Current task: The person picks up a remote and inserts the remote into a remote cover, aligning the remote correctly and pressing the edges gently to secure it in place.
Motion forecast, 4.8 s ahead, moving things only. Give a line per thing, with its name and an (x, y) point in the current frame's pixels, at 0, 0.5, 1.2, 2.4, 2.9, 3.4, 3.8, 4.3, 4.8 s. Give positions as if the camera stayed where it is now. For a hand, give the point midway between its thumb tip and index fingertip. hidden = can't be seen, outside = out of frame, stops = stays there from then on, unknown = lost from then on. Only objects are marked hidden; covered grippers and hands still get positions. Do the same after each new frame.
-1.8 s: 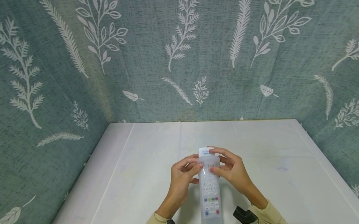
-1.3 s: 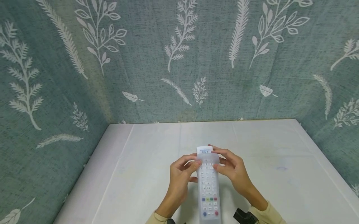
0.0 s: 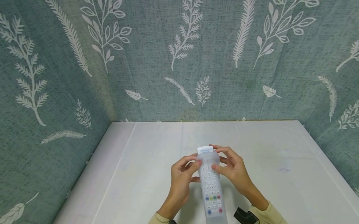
white remote control: (211, 183) (211, 182) (211, 175) (210, 173) (210, 172) (212, 175) (213, 178) stops
translucent silicone remote cover: (212, 189) (212, 188) (210, 180) (211, 177) (210, 177) (213, 181) (213, 183) stops
left hand: (196, 160) (199, 157) (198, 157) (198, 153) (196, 151) (197, 156) (198, 157) (199, 153) (199, 151)
right hand: (209, 158) (208, 160) (212, 150) (208, 153) (213, 146) (209, 145) (209, 147) (211, 151) (216, 157)

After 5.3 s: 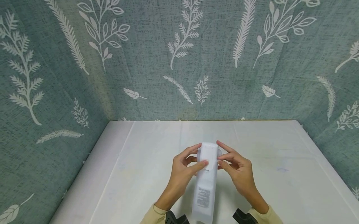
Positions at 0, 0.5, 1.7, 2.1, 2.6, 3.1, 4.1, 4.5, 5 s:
white remote control: (206, 179) (206, 178) (210, 182) (210, 179) (209, 177) (209, 174) (213, 176) (210, 174) (208, 175)
translucent silicone remote cover: (206, 184) (206, 183) (210, 185) (210, 182) (209, 180) (210, 176) (213, 178) (211, 176) (209, 176)
right hand: (213, 160) (211, 155) (208, 155) (214, 154) (214, 155) (208, 146) (210, 149) (212, 147) (213, 150)

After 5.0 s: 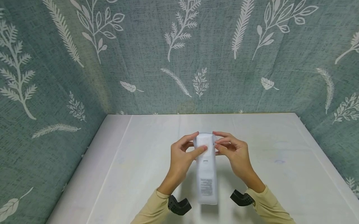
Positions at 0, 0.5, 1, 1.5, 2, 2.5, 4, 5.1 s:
white remote control: (206, 168) (204, 166) (208, 169) (209, 174) (206, 174) (207, 178) (212, 174) (209, 177)
translucent silicone remote cover: (206, 169) (204, 167) (208, 170) (209, 175) (206, 174) (208, 178) (213, 175) (209, 178)
left hand: (198, 139) (195, 137) (191, 143) (196, 145) (195, 143) (198, 147) (195, 146) (192, 152)
right hand: (211, 144) (204, 139) (203, 139) (204, 146) (208, 147) (212, 150) (208, 147) (207, 150)

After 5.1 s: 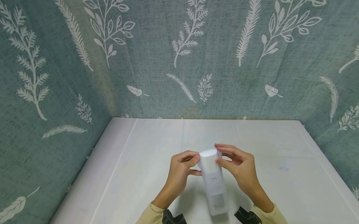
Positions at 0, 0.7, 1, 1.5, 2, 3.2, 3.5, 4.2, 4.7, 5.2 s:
white remote control: (214, 181) (209, 184) (206, 184) (208, 186) (209, 182) (205, 184) (206, 182) (208, 178) (209, 178) (210, 175)
translucent silicone remote cover: (214, 182) (209, 185) (206, 185) (208, 184) (209, 180) (205, 183) (206, 180) (208, 177) stops
left hand: (197, 156) (198, 151) (199, 150) (202, 153) (201, 154) (196, 151) (197, 152) (198, 152) (198, 157) (201, 172)

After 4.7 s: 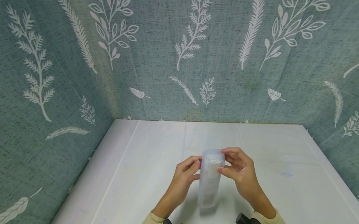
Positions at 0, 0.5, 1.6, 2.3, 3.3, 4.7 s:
white remote control: (210, 181) (211, 178) (215, 174) (218, 170) (220, 170) (212, 165)
translucent silicone remote cover: (210, 180) (211, 178) (215, 174) (218, 170) (220, 170) (212, 166)
left hand: (200, 160) (203, 175) (200, 193) (197, 192) (197, 195) (177, 155)
right hand: (215, 159) (219, 155) (224, 148) (230, 140) (234, 137) (235, 164)

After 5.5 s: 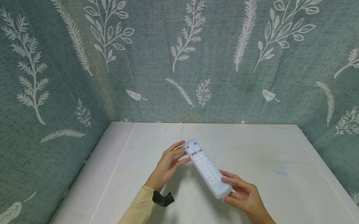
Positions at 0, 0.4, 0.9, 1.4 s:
left hand: (180, 144) (189, 142) (194, 143) (196, 148)
right hand: (218, 188) (216, 188) (210, 184) (208, 187)

